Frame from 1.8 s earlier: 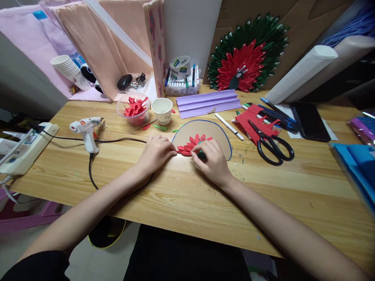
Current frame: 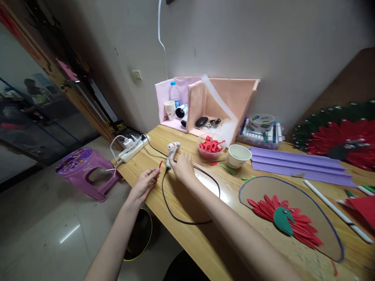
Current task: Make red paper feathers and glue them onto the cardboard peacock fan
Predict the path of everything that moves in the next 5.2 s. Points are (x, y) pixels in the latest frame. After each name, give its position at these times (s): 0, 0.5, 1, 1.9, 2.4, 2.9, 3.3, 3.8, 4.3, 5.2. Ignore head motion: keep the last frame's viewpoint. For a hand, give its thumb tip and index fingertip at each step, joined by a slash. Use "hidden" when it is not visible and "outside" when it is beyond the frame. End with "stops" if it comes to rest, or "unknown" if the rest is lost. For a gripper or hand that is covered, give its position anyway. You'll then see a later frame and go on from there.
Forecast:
white hot glue gun: (172, 152) (185, 160) (191, 172) (190, 171) (177, 153) (173, 145) stops
red paper feather: (160, 165) (159, 162) (166, 161) (165, 162) (159, 161) (222, 176) (262, 193) (251, 204) (254, 204) (258, 205)
left hand: (161, 170)/(160, 173) (159, 164)/(157, 167) (164, 164)/(163, 166) (163, 164)/(163, 168) (159, 163)/(158, 165) (210, 178)/(215, 177) (258, 193)/(256, 194) (247, 202)/(247, 203) (248, 203)/(247, 204) (254, 203)/(250, 201)
right hand: (170, 157)/(176, 158) (180, 165)/(176, 169) (187, 175)/(185, 182) (187, 176)/(186, 183) (173, 158)/(174, 155) (191, 192)/(187, 181) (283, 229)/(285, 228) (270, 214)/(269, 216) (271, 214)/(269, 215) (275, 214)/(275, 216)

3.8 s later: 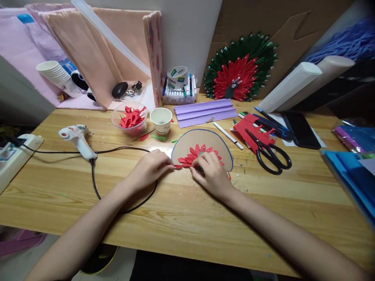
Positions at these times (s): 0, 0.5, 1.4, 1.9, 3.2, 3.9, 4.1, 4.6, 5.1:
red paper feather: (178, 167) (180, 166) (184, 164) (184, 164) (184, 164) (183, 164) stops
left hand: (174, 167)/(175, 168) (175, 168)/(175, 168) (180, 164)/(178, 164) (179, 164)/(177, 165) (180, 162)/(178, 162) stops
right hand: (193, 167)/(193, 168) (193, 166)/(192, 167) (195, 165)/(195, 167) (195, 166)/(195, 168) (194, 166)/(194, 168) (195, 167)/(194, 169) (194, 167)/(193, 169) (191, 170)/(185, 163) (191, 170)/(185, 163)

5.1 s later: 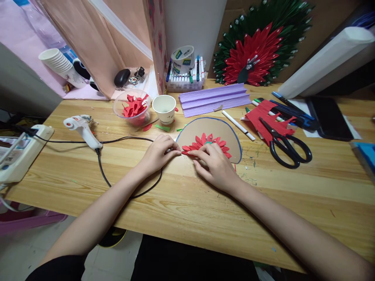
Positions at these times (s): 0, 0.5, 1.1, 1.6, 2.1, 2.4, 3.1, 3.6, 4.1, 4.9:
cardboard peacock fan: (209, 138) (209, 138) (209, 138) (209, 138) (209, 138) (209, 138) (209, 138) (204, 137) (226, 104) (238, 82)
left hand: (181, 152)/(179, 153) (182, 152)/(178, 151) (184, 156)/(186, 153) (184, 155)/(186, 150) (183, 155)/(186, 149) (184, 154)/(185, 147) (174, 144)/(175, 142) (177, 144)/(174, 135) (173, 118)/(174, 113) (203, 96)/(193, 108)
right hand: (195, 161)/(189, 154) (195, 162)/(187, 151) (200, 156)/(196, 148) (202, 156)/(197, 148) (204, 154)/(198, 147) (196, 151)/(195, 151) (274, 105)/(274, 116) (228, 138)/(234, 140) (268, 108)/(272, 109) (271, 102)/(258, 118)

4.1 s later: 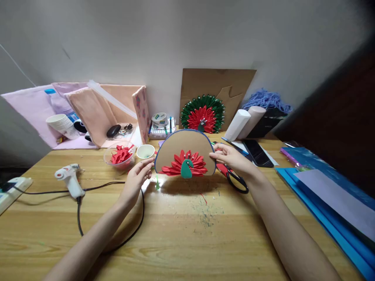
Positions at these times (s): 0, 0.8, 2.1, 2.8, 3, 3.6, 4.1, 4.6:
cardboard peacock fan: (185, 154) (188, 142) (185, 142) (186, 136) (186, 135) (188, 135) (191, 132) (187, 142)
left hand: (153, 164)/(155, 159) (170, 150)/(166, 156) (165, 149)/(164, 152) (166, 161)/(164, 153) (168, 159)/(164, 155) (144, 136)/(148, 140) (138, 134)/(137, 133) (117, 134)/(118, 127)
right hand: (209, 155)/(214, 154) (208, 152)/(208, 159) (208, 153)/(210, 160) (210, 151)/(212, 155) (211, 151)/(211, 156) (211, 150)/(214, 156) (216, 148)/(216, 152) (209, 153)/(210, 160)

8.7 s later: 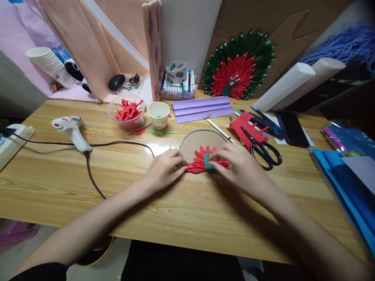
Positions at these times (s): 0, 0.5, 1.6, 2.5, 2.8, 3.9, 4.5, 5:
left hand: (187, 167)/(188, 167) (185, 166)/(185, 167) (186, 166)/(184, 168) (186, 166)/(185, 167) (185, 166)/(184, 167) (191, 165)/(190, 166) (193, 164)/(188, 163) (193, 164)/(187, 162)
right hand: (212, 162)/(211, 163) (188, 164)/(192, 168) (191, 164)/(195, 170) (192, 164)/(191, 167) (192, 164)/(192, 168) (219, 160)/(219, 162) stops

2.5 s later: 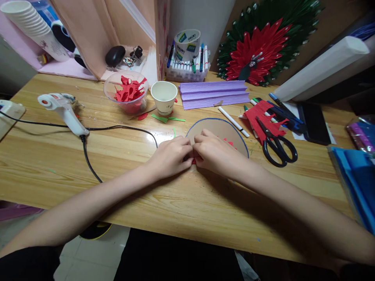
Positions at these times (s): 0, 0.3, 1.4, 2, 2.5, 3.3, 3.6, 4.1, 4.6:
left hand: (192, 157)/(190, 158) (191, 157)/(189, 158) (197, 157)/(196, 157) (199, 155)/(193, 154) (200, 155)/(193, 153) (195, 156)/(192, 155) (195, 155)/(191, 155) (190, 145)/(185, 145) (190, 163)/(189, 138)
right hand: (198, 155)/(196, 158) (198, 156)/(198, 159) (231, 153)/(229, 154) (232, 152)/(230, 153) (233, 151)/(231, 153) (240, 149)/(238, 150) (241, 148)/(238, 149) (249, 146)/(247, 145) (241, 152)/(244, 147)

